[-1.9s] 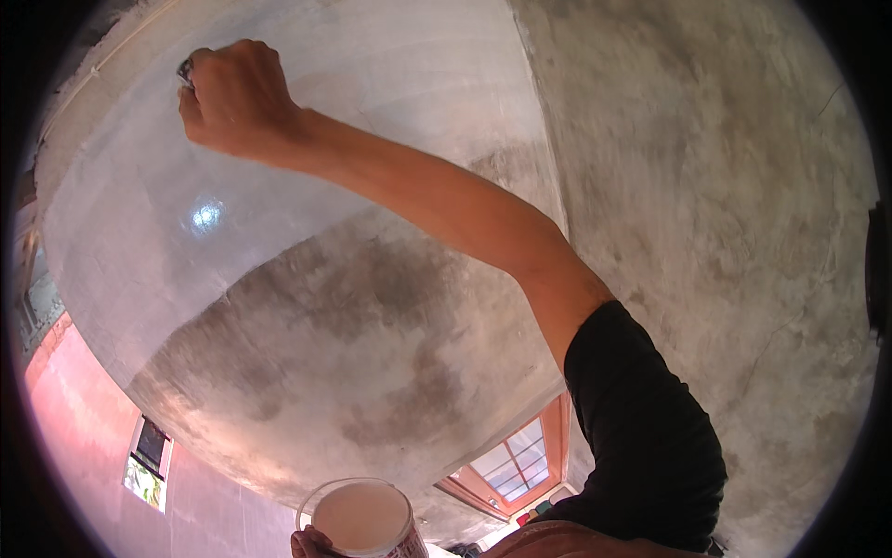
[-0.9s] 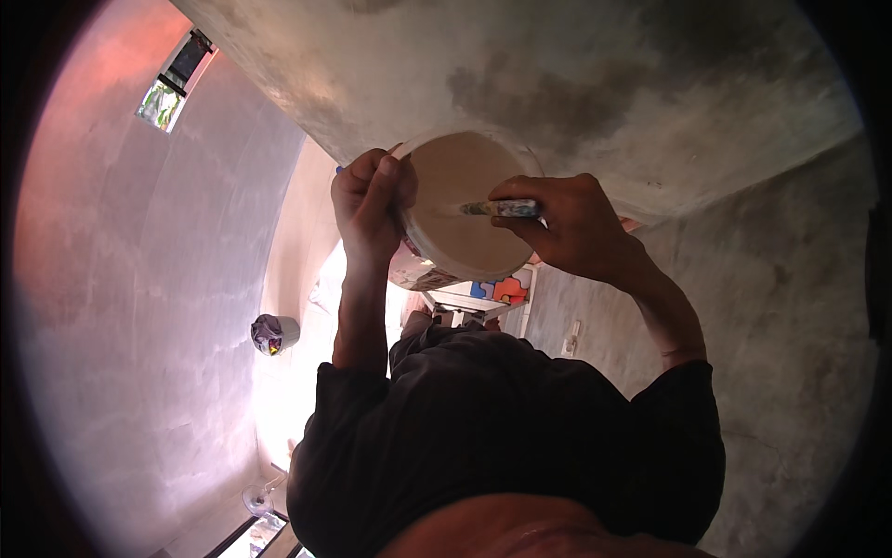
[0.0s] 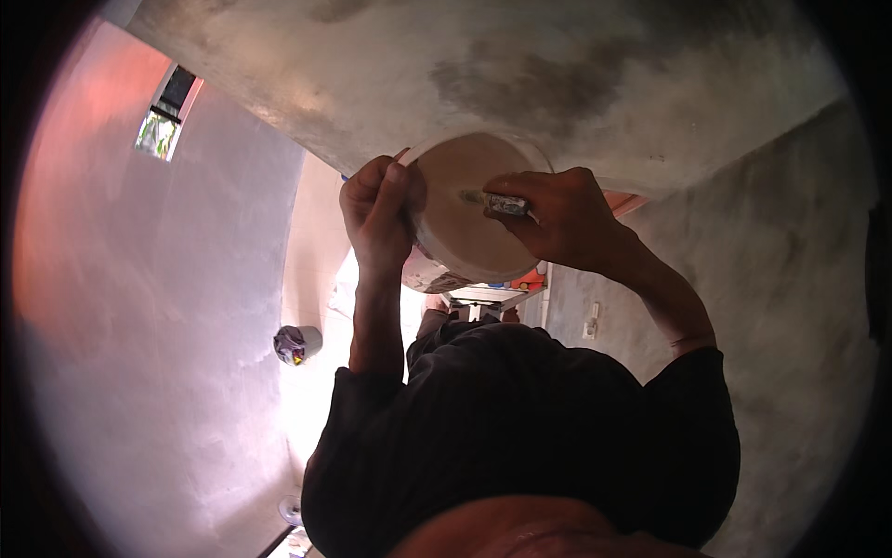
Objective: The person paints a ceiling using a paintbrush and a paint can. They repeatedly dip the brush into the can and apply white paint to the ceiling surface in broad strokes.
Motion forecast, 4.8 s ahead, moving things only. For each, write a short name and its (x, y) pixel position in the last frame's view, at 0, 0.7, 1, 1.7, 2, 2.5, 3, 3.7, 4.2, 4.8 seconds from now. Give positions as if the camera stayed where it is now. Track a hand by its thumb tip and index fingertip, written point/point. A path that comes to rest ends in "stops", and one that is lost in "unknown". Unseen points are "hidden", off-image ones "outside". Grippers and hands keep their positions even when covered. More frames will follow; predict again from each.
paint-stained flat paintbrush: (485, 199) (492, 215) (501, 190) (498, 203) (514, 182) (660, 153) hidden hidden hidden hidden
white plastic paint can: (471, 213) (458, 204) (460, 210) (461, 201) (465, 209) (445, 205) (398, 200) (374, 203) (362, 211) (350, 224)
left hand: (392, 162)/(408, 194) (353, 180)/(368, 213) (362, 180)/(374, 213) (360, 173)/(382, 201) (368, 174)/(385, 204) (349, 177)/(360, 207) (305, 179)/(320, 193) (290, 224)/(311, 235) (282, 233)/(303, 244) (278, 255)/(297, 263)
right hand: (497, 217)/(491, 189) (512, 216)/(509, 201) (507, 212)/(508, 183) (529, 204)/(526, 197) (528, 207)/(528, 186) (712, 177)/(709, 163) unknown

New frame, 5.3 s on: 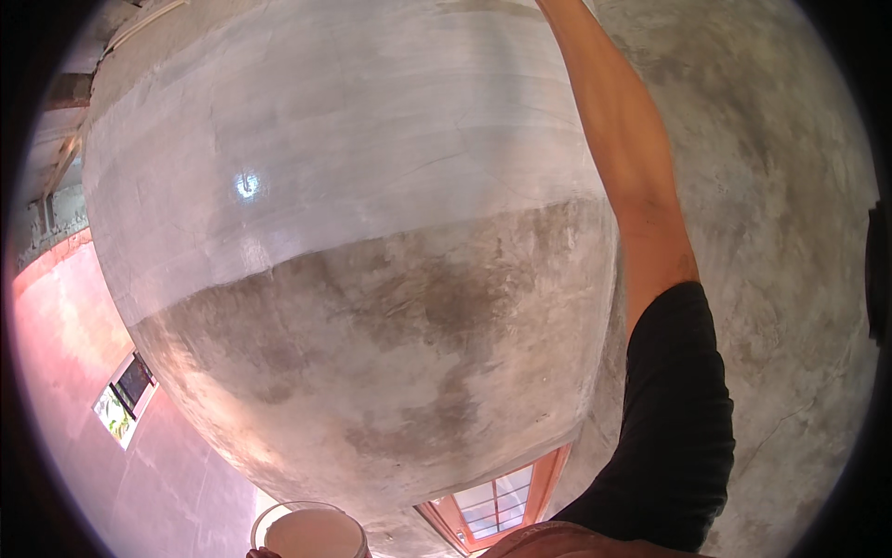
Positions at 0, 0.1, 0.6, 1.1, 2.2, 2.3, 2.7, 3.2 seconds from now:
paint-stained flat paintbrush: outside outside (577, 8) hidden (595, 12) (591, 11) outside hidden
right hand: outside outside outside outside outside (601, 1)/(605, 2) outside outside

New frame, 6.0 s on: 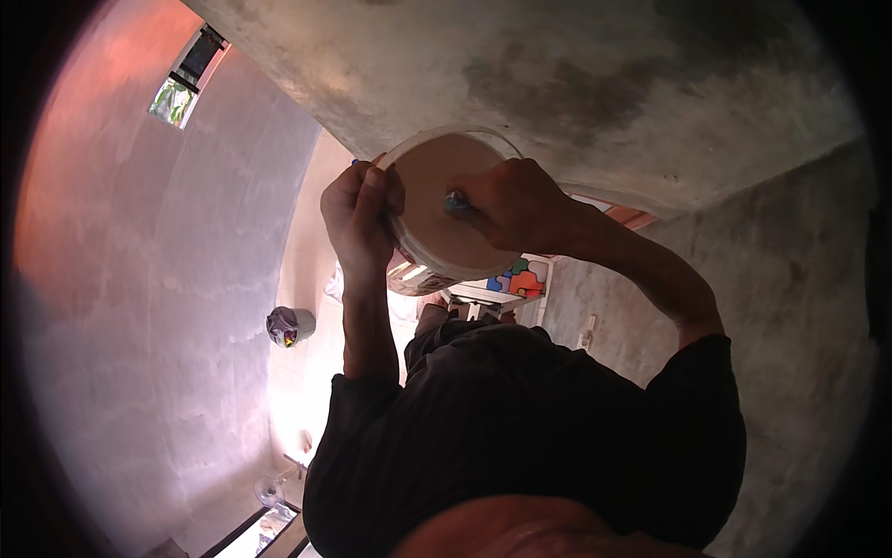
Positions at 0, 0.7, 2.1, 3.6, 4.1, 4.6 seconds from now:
paint-stained flat paintbrush: (456, 204) (470, 179) (515, 183) hidden hidden hidden
white plastic paint can: (452, 211) (450, 208) (433, 205) hidden hidden hidden
left hand: (370, 170)/(390, 195) (357, 175)/(371, 204) (341, 171)/(352, 200) unknown
right hand: (462, 211)/(464, 201) (496, 211)/(486, 187) (564, 175)/(554, 166) unknown

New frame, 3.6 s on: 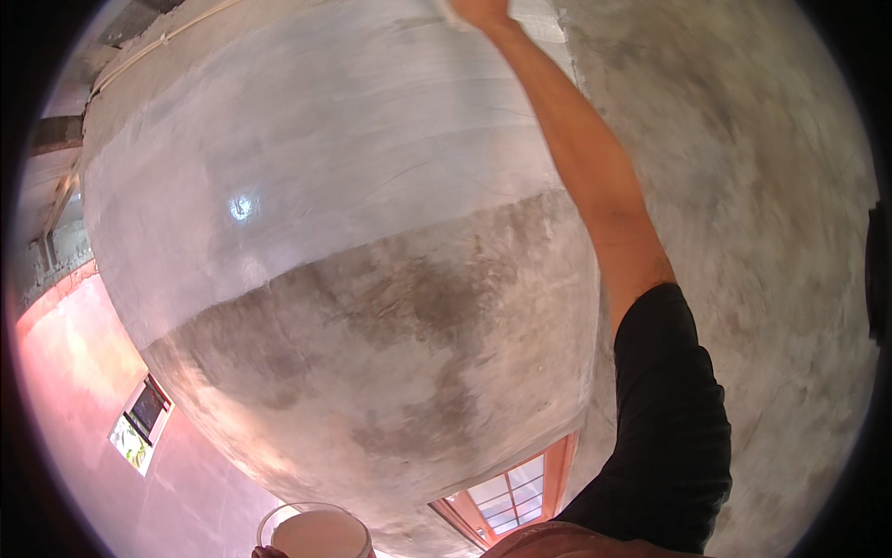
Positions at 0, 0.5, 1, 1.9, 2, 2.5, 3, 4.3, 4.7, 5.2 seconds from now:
paint-stained flat paintbrush: (452, 13) (410, 19) (560, 9) (257, 26) hidden hidden hidden (368, 22) (358, 70) (348, 171)
white plastic paint can: hidden hidden hidden (328, 542) (328, 546) (323, 555) (331, 549) (330, 542) (333, 541) (352, 536)
right hand: outside outside outside/(573, 3) outside outside outside outside outside (573, 2)/(581, 6) (346, 9)/(350, 12)

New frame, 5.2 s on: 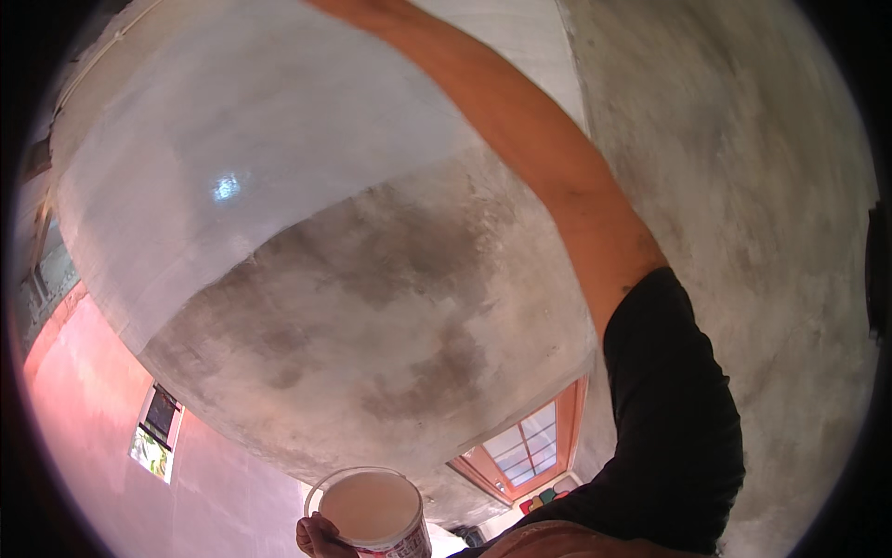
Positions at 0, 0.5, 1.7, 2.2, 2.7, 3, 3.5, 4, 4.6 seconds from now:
paint-stained flat paintbrush: (313, 125) (332, 284) (418, 481) (417, 459) (419, 466) (421, 457) (428, 475) (423, 457) (411, 487)
white plastic paint can: (372, 515) (370, 507) (400, 482) (404, 481) (405, 485) (406, 484) (400, 482) (404, 489) (397, 491)
left hand: (293, 522)/(312, 529) (302, 498)/(315, 518) (349, 460)/(361, 478) (351, 461)/(363, 477) (346, 461)/(357, 480) (347, 459)/(357, 479) (341, 466)/(357, 481) (344, 472)/(361, 488) (322, 482)/(337, 501)
right hand: outside (346, 238)/(351, 249) (422, 486)/(419, 475) (437, 473)/(428, 458) (432, 459)/(432, 457) (436, 469)/(430, 453) (448, 461)/(448, 463) (447, 468)/(439, 456) (432, 482)/(430, 476)

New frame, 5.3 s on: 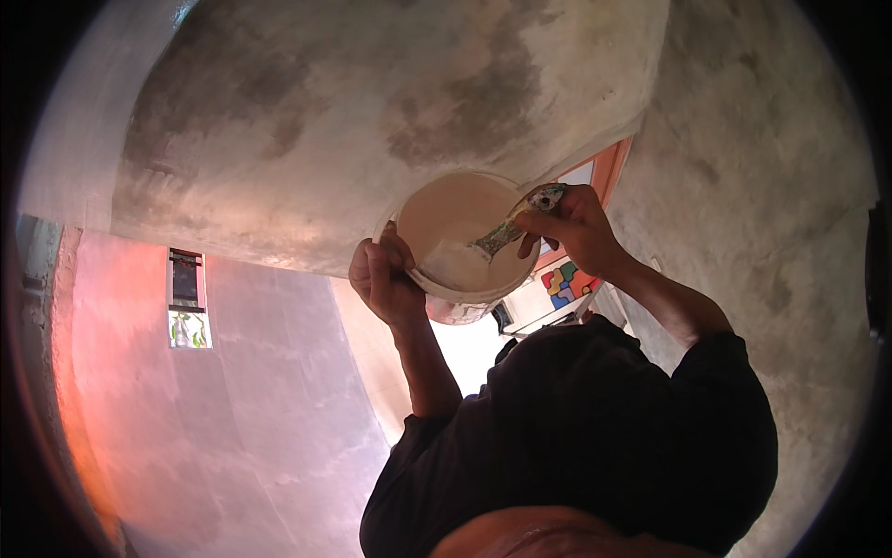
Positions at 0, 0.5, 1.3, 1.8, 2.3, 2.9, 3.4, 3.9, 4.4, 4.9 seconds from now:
paint-stained flat paintbrush: (496, 240) (496, 209) (504, 216) outside hidden hidden hidden hidden outside hidden
white plastic paint can: (461, 246) (466, 247) (466, 251) (442, 253) (423, 268) (414, 277) (412, 281) (406, 287) (411, 286) (409, 294)
left hand: (367, 244)/(389, 269) (378, 241)/(401, 263) (377, 245)/(396, 266) (355, 251)/(376, 274) (334, 275)/(359, 294) (327, 288)/(353, 302) (328, 295)/(351, 308) (323, 301)/(348, 317) (322, 300)/(349, 316) (326, 310)/(350, 324)
right hand: (524, 221)/(516, 216) (522, 224)/(512, 199) (522, 234)/(519, 211) outside unknown

